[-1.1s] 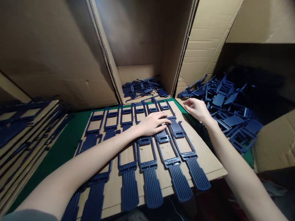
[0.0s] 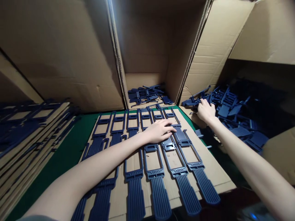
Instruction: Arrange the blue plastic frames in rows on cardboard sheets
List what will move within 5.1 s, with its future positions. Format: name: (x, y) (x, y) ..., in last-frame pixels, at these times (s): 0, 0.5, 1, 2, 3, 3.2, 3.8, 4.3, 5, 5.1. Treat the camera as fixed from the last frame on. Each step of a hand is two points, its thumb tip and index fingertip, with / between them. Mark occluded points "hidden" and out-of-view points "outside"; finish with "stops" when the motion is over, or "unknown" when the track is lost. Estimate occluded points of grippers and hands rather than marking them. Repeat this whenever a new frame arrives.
blue plastic frame: hidden hidden (215, 135) (214, 132) (202, 100) (203, 103) (204, 108) (199, 112) (191, 119) (183, 127)
right hand: (200, 109)/(198, 105) (205, 124)/(197, 117) (209, 131)/(201, 127) (205, 122)/(200, 123) (221, 87)/(227, 90) (221, 96)/(224, 101) (211, 109)/(214, 112) unknown

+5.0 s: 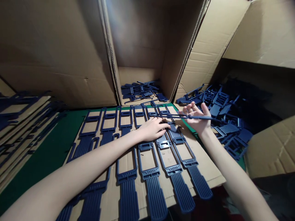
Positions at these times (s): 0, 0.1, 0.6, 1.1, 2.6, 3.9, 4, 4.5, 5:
blue plastic frame: (185, 117) (178, 125) (179, 129) (192, 116) (182, 121) (181, 119) stops
right hand: (203, 103)/(189, 104) (191, 107)/(184, 107) (173, 123)/(171, 118) (187, 111)/(188, 107) (181, 116)/(182, 112) (188, 118)/(185, 111) (189, 117)/(186, 112) (194, 116)/(191, 115) (208, 131)/(200, 131)

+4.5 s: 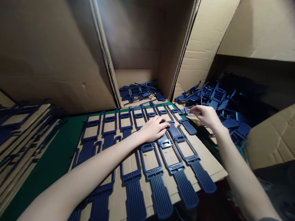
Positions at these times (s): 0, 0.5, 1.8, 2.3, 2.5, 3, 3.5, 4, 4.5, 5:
blue plastic frame: (182, 118) (182, 118) (182, 118) (182, 118) (182, 118) (182, 118) (182, 118) (182, 118) (176, 118) (175, 118)
blue plastic frame: hidden (214, 134) (208, 135) (208, 145) (208, 147) (207, 151) (205, 152) (204, 153) (201, 154) (201, 152)
left hand: (167, 129)/(170, 128) (166, 129)/(170, 127) (165, 130)/(168, 129) (173, 137)/(176, 129) (175, 140)/(177, 133) (174, 139)/(176, 133) (174, 139)/(176, 133) (174, 139)/(176, 133) (173, 139)/(175, 133) (172, 136)/(176, 133)
right hand: (194, 113)/(190, 112) (208, 127)/(201, 128) (207, 126)/(206, 127) (205, 136)/(203, 135) (203, 137)/(203, 137) (203, 135)/(202, 136) (197, 135)/(195, 133) (193, 132)/(192, 128) (190, 132)/(190, 128) (191, 139)/(186, 131)

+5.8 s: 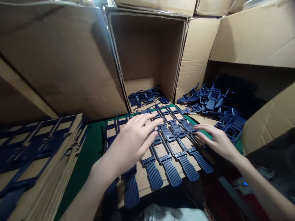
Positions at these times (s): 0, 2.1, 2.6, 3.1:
blue plastic frame: (189, 146) (190, 154) (191, 155) (188, 165)
blue plastic frame: (181, 118) (177, 125) (176, 125) (168, 132)
blue plastic frame: (199, 141) (202, 154) (200, 155) (200, 167)
cardboard sheet with rows of blue frames: (154, 149) (156, 153) (157, 154) (152, 160)
right hand: (198, 134)/(194, 130) (209, 151)/(209, 152) (207, 149)/(208, 155) (207, 155)/(210, 157)

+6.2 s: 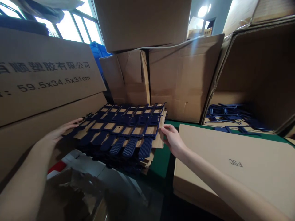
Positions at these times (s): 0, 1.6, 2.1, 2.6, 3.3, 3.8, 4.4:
cardboard sheet with rows of blue frames: (122, 125) (138, 121) stops
blue plastic frame: (232, 130) (232, 130) (233, 127) (232, 124) (207, 136) (196, 142) (193, 139)
left hand: (80, 123)/(84, 120) (182, 126)/(185, 123) (180, 126)/(184, 125) (180, 126)/(183, 125) (186, 126)/(190, 125) (182, 129)/(185, 124) (183, 130)/(185, 125)
right hand: (160, 128)/(163, 128) (198, 152)/(180, 144) (232, 129)/(234, 125) (235, 126)/(231, 125) (208, 133)/(201, 136) (188, 140)/(185, 139) (197, 135)/(192, 133)

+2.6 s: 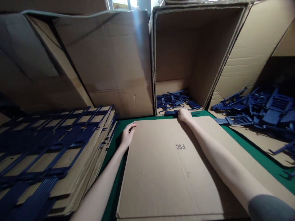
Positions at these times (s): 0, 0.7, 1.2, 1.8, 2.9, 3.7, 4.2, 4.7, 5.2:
blue plastic frame: (177, 113) (151, 138) (143, 146) (141, 143) (138, 140) stops
blue plastic frame: hidden hidden hidden hidden (173, 112) (178, 100) (146, 159) (150, 162) (157, 149)
right hand: (180, 114)/(178, 113) (154, 132)/(149, 136) (139, 144)/(136, 144) (148, 134)/(143, 135) (170, 116)/(169, 117) (176, 90)/(175, 84) (142, 140)/(134, 144) (148, 150)/(141, 146) (148, 140)/(143, 137)

